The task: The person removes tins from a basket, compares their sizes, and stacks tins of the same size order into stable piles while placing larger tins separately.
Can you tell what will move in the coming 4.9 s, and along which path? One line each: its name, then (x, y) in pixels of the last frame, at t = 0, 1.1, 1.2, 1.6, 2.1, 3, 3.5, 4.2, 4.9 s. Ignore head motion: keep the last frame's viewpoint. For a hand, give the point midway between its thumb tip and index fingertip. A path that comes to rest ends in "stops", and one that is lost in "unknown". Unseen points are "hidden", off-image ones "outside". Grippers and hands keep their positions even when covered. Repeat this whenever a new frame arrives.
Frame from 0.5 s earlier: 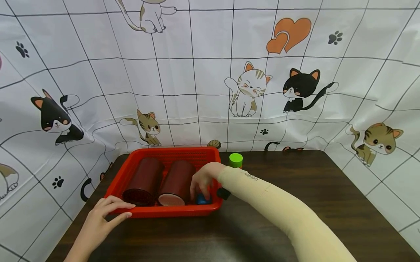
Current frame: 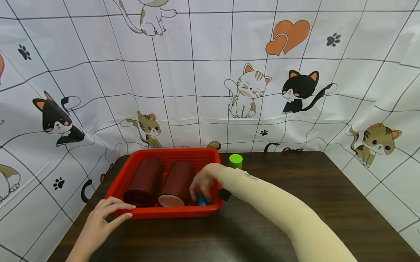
small blue tin: (202, 200) (202, 200) (202, 200) (200, 200) (199, 193) (200, 189) (200, 185) (206, 170) (218, 153)
right hand: (199, 200) (200, 202) (200, 202) (198, 201) (195, 193) (196, 190) (195, 185) (200, 172) (211, 155)

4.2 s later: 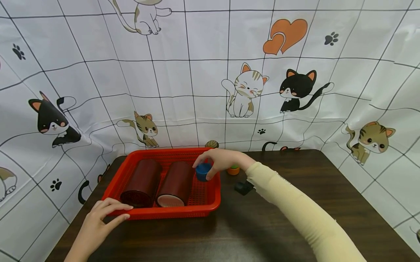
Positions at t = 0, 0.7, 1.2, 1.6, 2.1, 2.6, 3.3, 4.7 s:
small blue tin: (204, 172) (216, 154) (225, 149) (230, 148) (232, 150) (234, 148) (235, 149) (234, 152)
right hand: (198, 173) (209, 156) (219, 149) (224, 145) (227, 148) (231, 146) (232, 147) (232, 150)

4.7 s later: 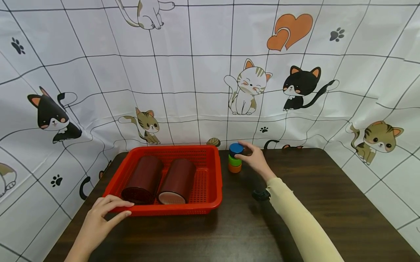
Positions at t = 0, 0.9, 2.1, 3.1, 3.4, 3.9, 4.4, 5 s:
right hand: (234, 148) (234, 149) (234, 149) (234, 145) (228, 138) (207, 130) (185, 131) (170, 147)

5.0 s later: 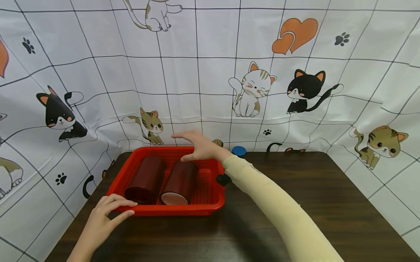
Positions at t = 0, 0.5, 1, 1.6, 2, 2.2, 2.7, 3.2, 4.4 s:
right hand: (174, 148) (171, 169) (174, 177) (172, 183) (174, 186) stops

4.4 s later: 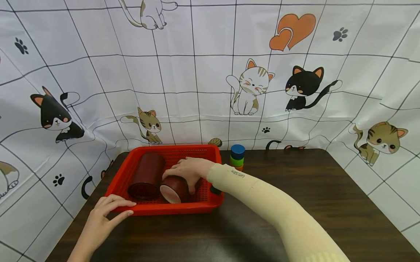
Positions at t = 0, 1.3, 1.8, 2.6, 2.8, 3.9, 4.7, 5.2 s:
large maroon tin with white end: (179, 185) (180, 182) (179, 180) (179, 169) (183, 166) (220, 142) (259, 128) (269, 132)
right hand: (175, 186) (173, 182) (172, 180) (172, 170) (175, 166) (218, 143) (259, 124) (268, 125)

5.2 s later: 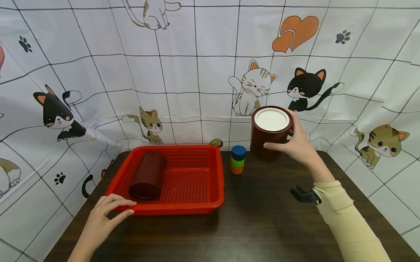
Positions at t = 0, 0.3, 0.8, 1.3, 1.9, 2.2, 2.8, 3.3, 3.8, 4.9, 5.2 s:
large maroon tin with white end: (270, 133) (272, 136) (274, 137) (271, 144) (267, 155) (268, 157) (270, 160) stops
right hand: (269, 126) (272, 129) (274, 129) (271, 139) (267, 150) (269, 151) (271, 154) (271, 153) (273, 154) (274, 156) (276, 156)

